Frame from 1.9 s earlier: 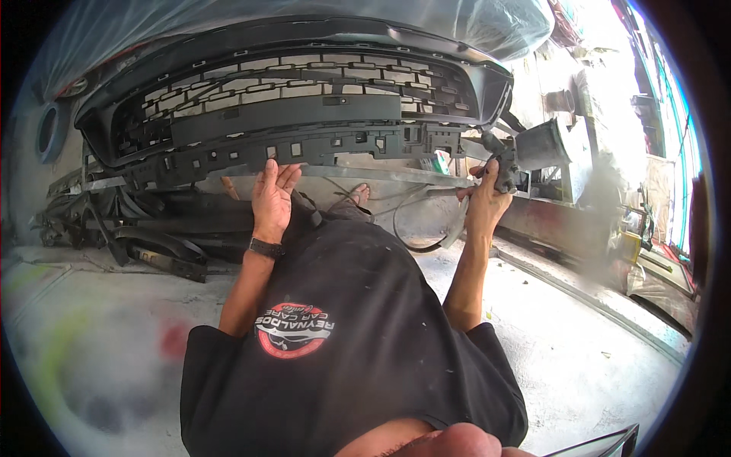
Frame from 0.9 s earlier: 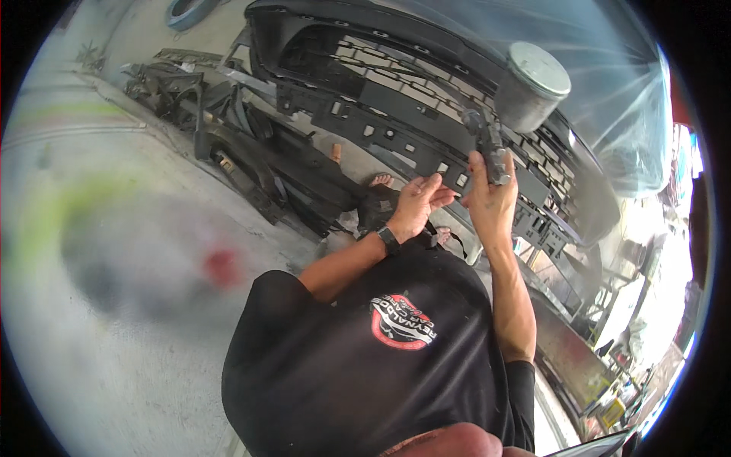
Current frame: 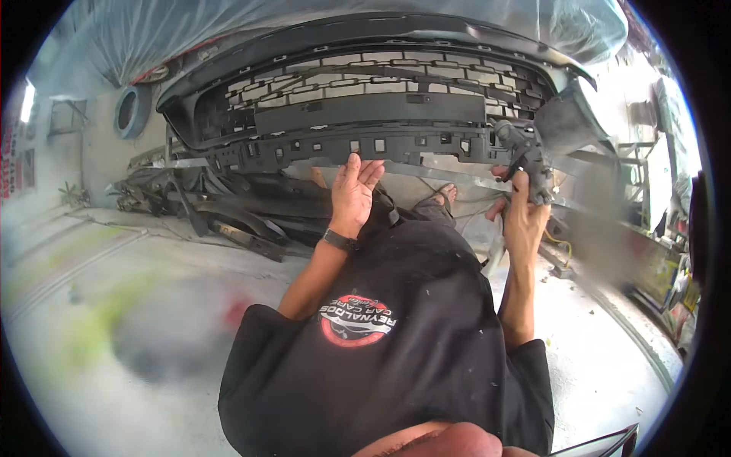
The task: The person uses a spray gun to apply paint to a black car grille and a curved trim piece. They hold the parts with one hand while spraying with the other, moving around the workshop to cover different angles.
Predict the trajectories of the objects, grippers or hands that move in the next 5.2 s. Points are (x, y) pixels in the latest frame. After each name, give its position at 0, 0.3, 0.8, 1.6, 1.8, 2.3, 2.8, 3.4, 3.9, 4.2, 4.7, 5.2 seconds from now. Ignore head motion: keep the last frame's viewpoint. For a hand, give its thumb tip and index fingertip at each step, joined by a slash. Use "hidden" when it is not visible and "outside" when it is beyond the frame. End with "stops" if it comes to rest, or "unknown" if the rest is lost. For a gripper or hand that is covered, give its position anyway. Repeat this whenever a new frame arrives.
metal spray gun with paint cup: (539, 146) (530, 164) (518, 194) (527, 172) (531, 153) (515, 134) (508, 134) (560, 169) (556, 149) (587, 141) (619, 177) (619, 194)
black car grille with curved trim: (365, 97) (373, 94) (385, 85) (385, 82) (384, 77) (367, 84) (361, 88) (377, 102) (384, 101) (388, 101) (399, 106) (385, 91)
dark air hose: (484, 263) hidden hidden hidden hidden hidden hidden (527, 263) (513, 243) (518, 236) (543, 242) (535, 246)
left hand: (352, 155)/(360, 156) (340, 157)/(351, 159) (327, 154)/(337, 159) (317, 153)/(327, 157) (317, 154)/(328, 159) (322, 156)/(337, 159) (326, 159)/(339, 161) (334, 163)/(346, 165) (339, 161)/(352, 161) (339, 164)/(350, 163) (334, 165)/(345, 163) (321, 162)/(333, 160)
right hand: (514, 167)/(508, 163) (527, 200)/(507, 186) (505, 220)/(495, 207) (524, 203)/(505, 188) (526, 171)/(508, 162) (507, 155)/(494, 148) (502, 163)/(488, 158) (557, 195)/(539, 187) (541, 170)/(530, 169) (574, 154)/(563, 157) (611, 191)/(596, 189) (612, 194)/(595, 192)

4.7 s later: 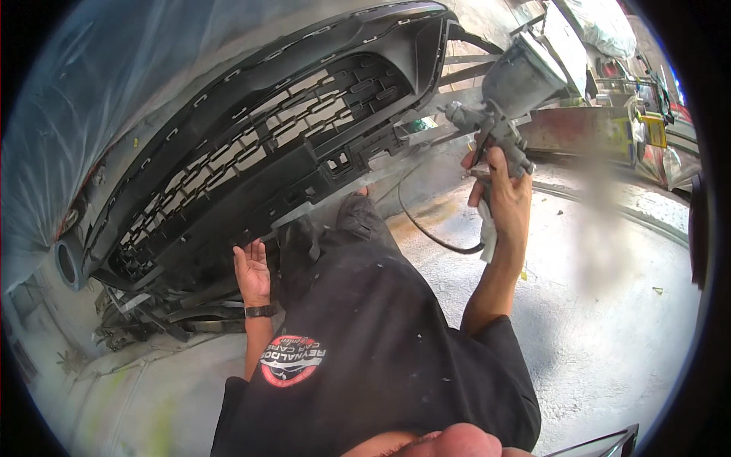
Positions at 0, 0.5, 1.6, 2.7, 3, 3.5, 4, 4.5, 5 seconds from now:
metal spray gun with paint cup: (503, 114) (520, 113) (444, 69) (442, 58) (458, 58) (442, 61) (441, 62) (437, 67) (423, 69)
black car grille with curved trim: (257, 158) (270, 145) (295, 125) (306, 113) (312, 109) (303, 110) (379, 83) (379, 83) (375, 77)
dark air hose: (436, 240) (445, 223) (402, 176) (393, 167) (409, 163) (391, 173) (403, 175) stops
left hand: (233, 250)/(242, 241) (224, 253)/(232, 244) (212, 255)/(223, 251) (212, 255)/(225, 251) (213, 256)/(228, 253) (214, 252)/(227, 248) (236, 247)/(266, 247) outside (456, 31)/(415, 8)
right hand: (496, 141)/(479, 141) (509, 120)/(490, 125) (436, 75)/(419, 78) (442, 64)/(412, 62) (457, 67)/(427, 62) (439, 69)/(409, 67) (439, 69)/(410, 66) (435, 76)/(408, 76) (422, 80)/(395, 81)

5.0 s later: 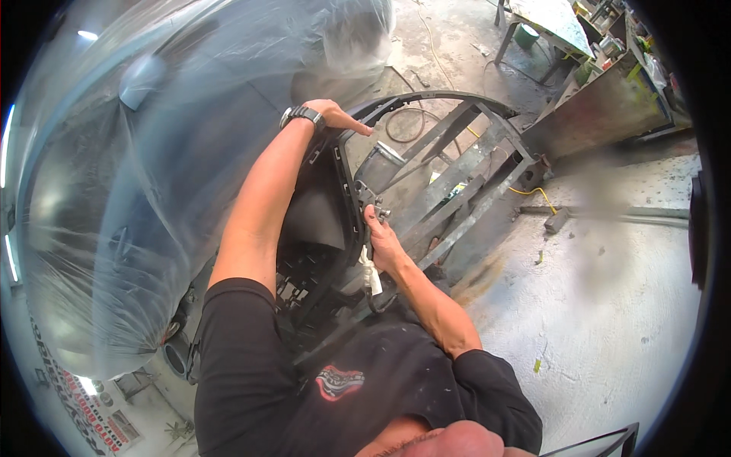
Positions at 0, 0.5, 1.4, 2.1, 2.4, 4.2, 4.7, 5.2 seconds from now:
metal spray gun with paint cup: (372, 189) (367, 193) (527, 215) (580, 210) (577, 212) (607, 15) (532, 86) (519, 36)
black car grille with curved trim: (303, 257) (303, 264) (308, 272) (320, 268) (315, 257) (279, 236) (313, 193) (321, 201)
dark air hose: (379, 310) (393, 308) (461, 309) (500, 297) (512, 298) (591, 116) (550, 139) (536, 91)
left hand: (369, 137)/(331, 127) (354, 143)/(333, 131) (346, 137)/(346, 97) (361, 138)/(351, 125) (383, 139)/(352, 128) (379, 111)/(333, 131) (370, 132)/(329, 148) (372, 133)/(330, 149)
right hand: (370, 207)/(354, 213) (367, 209)/(347, 216) (532, 235)/(506, 224) (587, 227)/(566, 212) (592, 228)/(574, 214) unknown

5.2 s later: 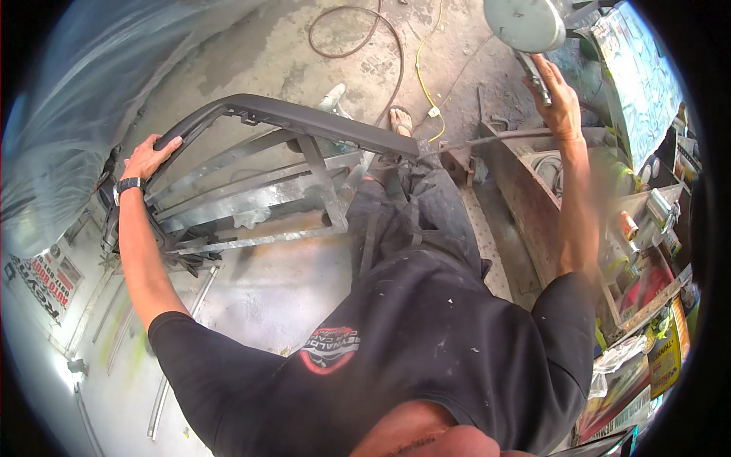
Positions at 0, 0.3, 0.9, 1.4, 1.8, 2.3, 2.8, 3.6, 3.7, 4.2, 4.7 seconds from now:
metal spray gun with paint cup: (528, 51) (475, 75) (333, 68) (331, 77) (345, 63) (333, 76) (335, 66) (402, 70) (419, 74) (458, 92) (488, 57)
black car grille with curved trim: (166, 166) (162, 152) (118, 233) (115, 234) (121, 223) (135, 247) (129, 251) (161, 255) (162, 263) (160, 278) (162, 272)
dark air hose: (463, 146) (444, 175) (389, 188) (384, 196) (390, 193) (399, 189) (387, 189) (420, 201) (426, 207) (431, 230) (454, 218)
left hand: (182, 141)/(161, 136) (185, 146)/(159, 140) (181, 148)/(155, 142) (180, 134)/(154, 132) (247, 80)/(244, 92) (248, 85)/(251, 84) (224, 110)/(228, 106) (268, 183)/(273, 176) (270, 183)/(278, 176) (269, 194)/(281, 179) (289, 197)/(300, 181)
right hand: (525, 83)/(529, 52) (472, 109)/(475, 78) (338, 99)/(338, 78) (338, 111)/(336, 83) (347, 100)/(341, 76) (344, 107)/(335, 83) (342, 101)/(338, 77) (409, 105)/(407, 98) (424, 103)/(421, 100) (474, 115)/(456, 110) (480, 90)/(474, 80)

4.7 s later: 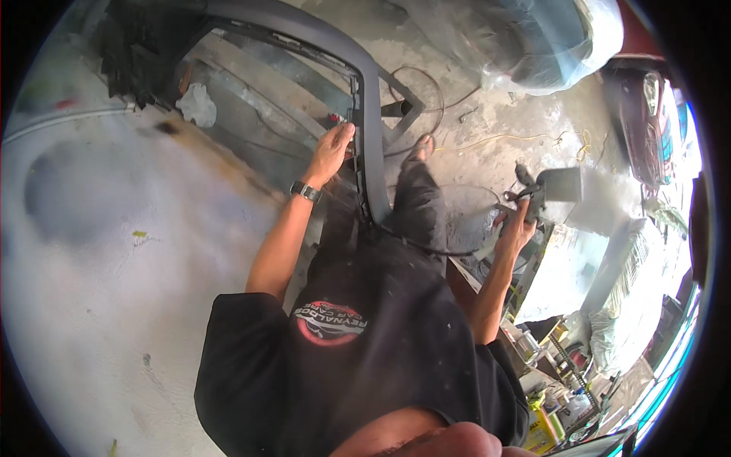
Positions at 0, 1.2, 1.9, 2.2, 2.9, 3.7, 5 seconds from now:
metal spray gun with paint cup: (539, 192) (487, 88) (502, 71) (494, 61) (456, 78) (390, 60) (396, 58)
black car grille with curved trim: (200, 21) (359, 87) stops
dark air hose: (434, 250) (475, 183) (478, 190) (480, 174) (446, 156) (448, 150) (432, 127)
left hand: (349, 128)/(351, 129) (393, 236)/(383, 241) (417, 202)/(408, 191) (409, 196)/(393, 192) (400, 169)/(399, 176) (415, 183)/(410, 189) (387, 167)/(375, 175)
right hand: (525, 199)/(519, 194) (488, 115)/(481, 113) (509, 92)/(497, 93) (500, 82)/(489, 86) (463, 108)/(449, 95) (384, 85)/(386, 61) (395, 63)/(395, 60)

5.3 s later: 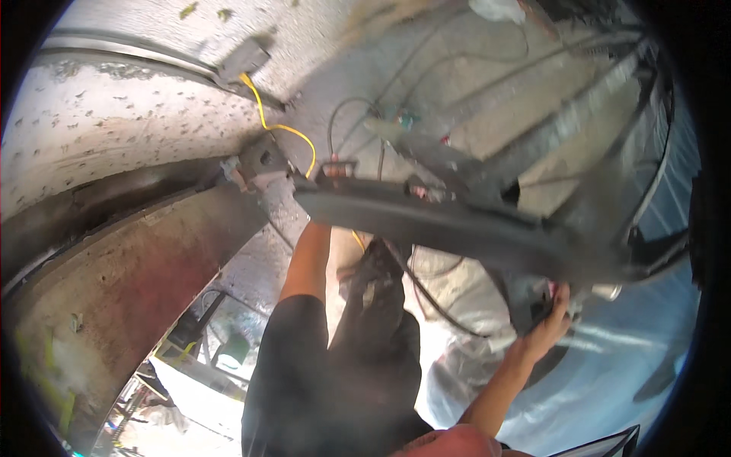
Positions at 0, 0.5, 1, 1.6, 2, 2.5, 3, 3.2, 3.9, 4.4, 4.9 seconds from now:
metal spray gun with paint cup: (577, 294) (571, 314) (593, 320) outside outside outside outside (495, 440) (476, 442) (475, 431) (525, 422)
dark air hose: (428, 297) (438, 319) (393, 349) (407, 423) (416, 412) (405, 392) (400, 377) (399, 375) (359, 443) (358, 442) (402, 385)
left hand: (349, 186)/(333, 165) (361, 221)/(347, 226) (299, 303)/(293, 298) (331, 314)/(319, 300) (343, 320)/(333, 310) (338, 316)/(322, 307) (339, 311)/(330, 296) (350, 304)/(343, 282) (366, 234)/(330, 196) (355, 247)/(325, 212) (367, 305)/(357, 295)
right hand: (567, 285)/(556, 277) (561, 302)/(556, 293) (577, 336)/(575, 329) outside outside outside outside/(472, 456) (435, 452)/(455, 435) (430, 453)/(436, 438) (415, 444)/(428, 426) (462, 446)/(476, 414)

